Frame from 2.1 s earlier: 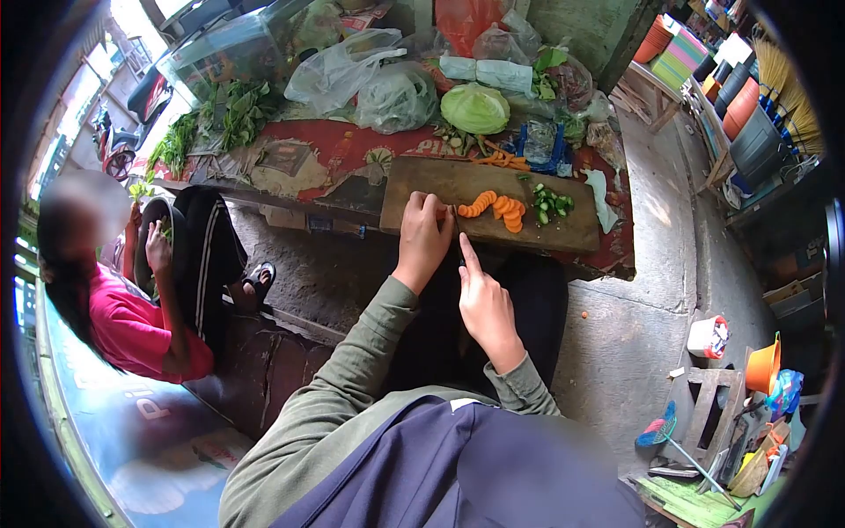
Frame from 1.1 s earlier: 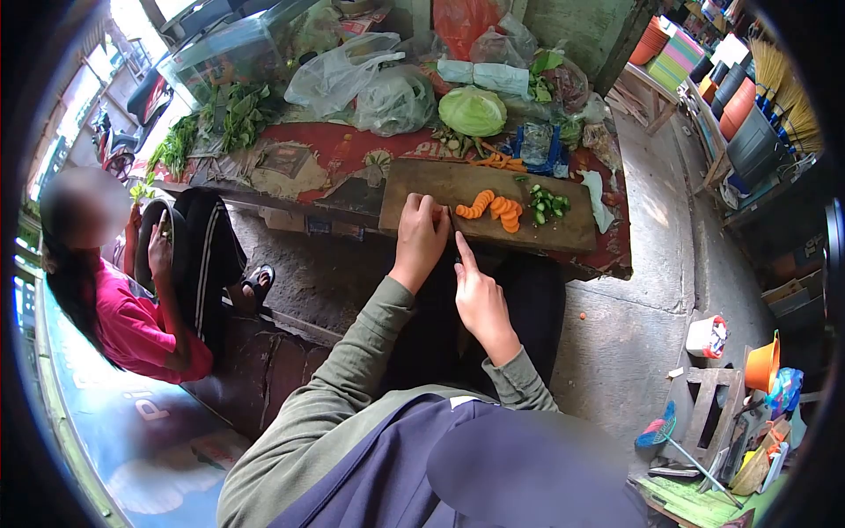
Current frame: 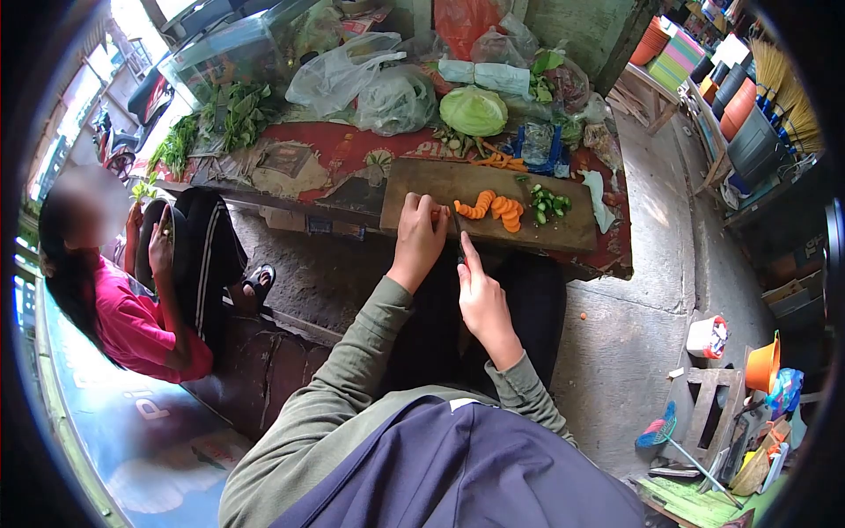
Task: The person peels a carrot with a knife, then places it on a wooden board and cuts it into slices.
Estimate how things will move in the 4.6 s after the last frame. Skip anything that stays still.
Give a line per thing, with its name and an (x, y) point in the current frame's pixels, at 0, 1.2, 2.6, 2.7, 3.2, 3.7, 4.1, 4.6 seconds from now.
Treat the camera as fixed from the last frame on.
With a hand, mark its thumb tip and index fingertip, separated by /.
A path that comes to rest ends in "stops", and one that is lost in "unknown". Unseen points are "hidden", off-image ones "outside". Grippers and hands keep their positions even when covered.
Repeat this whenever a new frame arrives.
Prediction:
left hand: (445, 211)/(435, 212) (444, 212)/(434, 210) (441, 211)/(433, 209) (441, 211)/(433, 208) (438, 210)/(441, 204) (437, 213)/(432, 194) (438, 212)/(428, 192) (436, 210)/(435, 202)

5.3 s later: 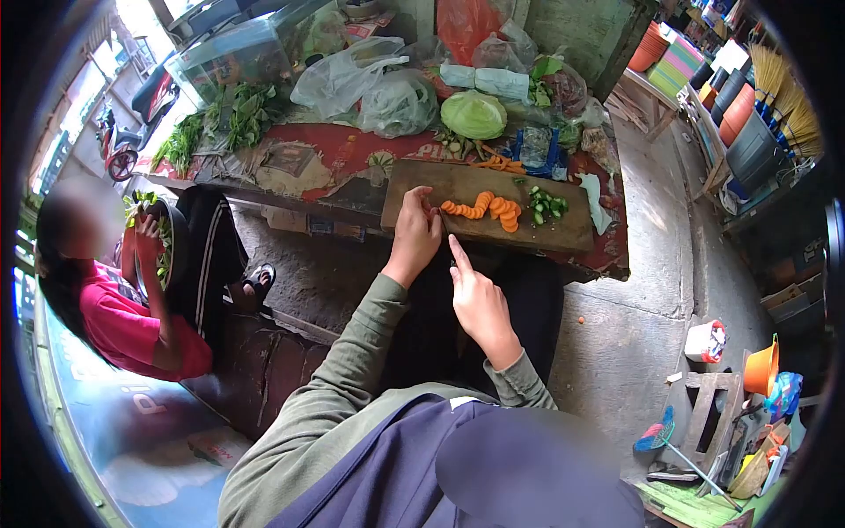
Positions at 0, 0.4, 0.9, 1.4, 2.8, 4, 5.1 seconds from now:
red-handled knife: (453, 244) (453, 242) (452, 240) (453, 245) (448, 234) (466, 230) (445, 246)
left hand: (435, 212)/(429, 190) (434, 212)/(427, 193) (435, 212)/(436, 203) (431, 211)/(428, 195) (431, 210)/(426, 198) (425, 221)/(443, 196) (426, 213)/(422, 215)
right hand: (455, 272)/(455, 237) (453, 266)/(454, 233) (452, 265)/(452, 233) (454, 271)/(454, 237) (452, 255)/(449, 226) (473, 258)/(470, 223) (450, 271)/(446, 237)

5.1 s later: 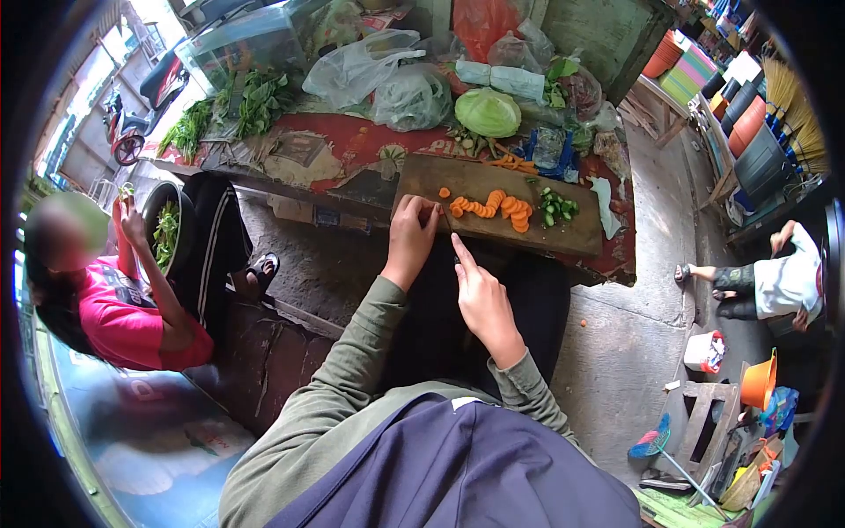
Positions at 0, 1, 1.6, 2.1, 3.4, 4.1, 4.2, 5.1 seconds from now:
red-handled knife: (456, 243) (458, 249) (452, 244) (451, 241) (445, 245) (446, 242) (447, 241) (492, 243)
right hand: (460, 269)/(457, 234) (460, 259)/(456, 234) (456, 272)/(454, 236) (455, 264)/(454, 232) (447, 275)/(449, 235) (449, 268)/(449, 232) (449, 268)/(448, 233) (488, 259)/(491, 231)

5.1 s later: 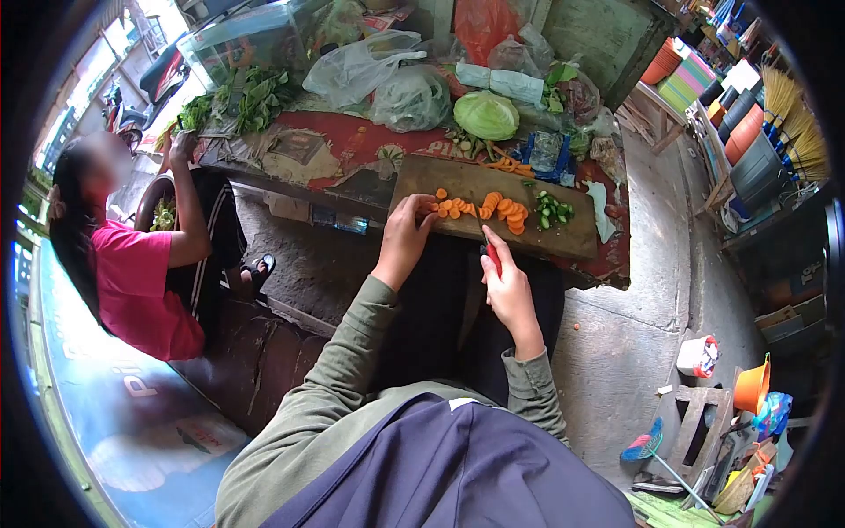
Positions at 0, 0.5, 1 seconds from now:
red-handled knife: (488, 244) (500, 168) (515, 163)
left hand: (435, 211)/(432, 200) (426, 235)/(399, 189) (418, 220)/(399, 180)
right hand: (484, 260)/(487, 232) (512, 179)/(512, 165) (520, 188)/(518, 164)

